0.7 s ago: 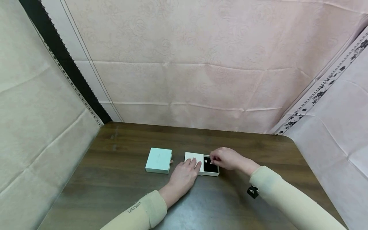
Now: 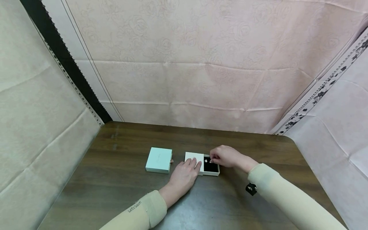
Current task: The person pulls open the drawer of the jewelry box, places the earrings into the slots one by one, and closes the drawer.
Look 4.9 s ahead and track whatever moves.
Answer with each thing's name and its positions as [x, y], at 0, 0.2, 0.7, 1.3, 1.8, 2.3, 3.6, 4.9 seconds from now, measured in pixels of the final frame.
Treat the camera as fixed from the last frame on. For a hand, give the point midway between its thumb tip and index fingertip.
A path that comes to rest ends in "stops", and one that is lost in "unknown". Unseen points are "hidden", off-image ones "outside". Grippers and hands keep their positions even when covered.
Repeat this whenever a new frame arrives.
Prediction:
right hand: [211, 161] [211, 161] [211, 162] [211, 161] [212, 160] [211, 161] [220, 164] [220, 167]

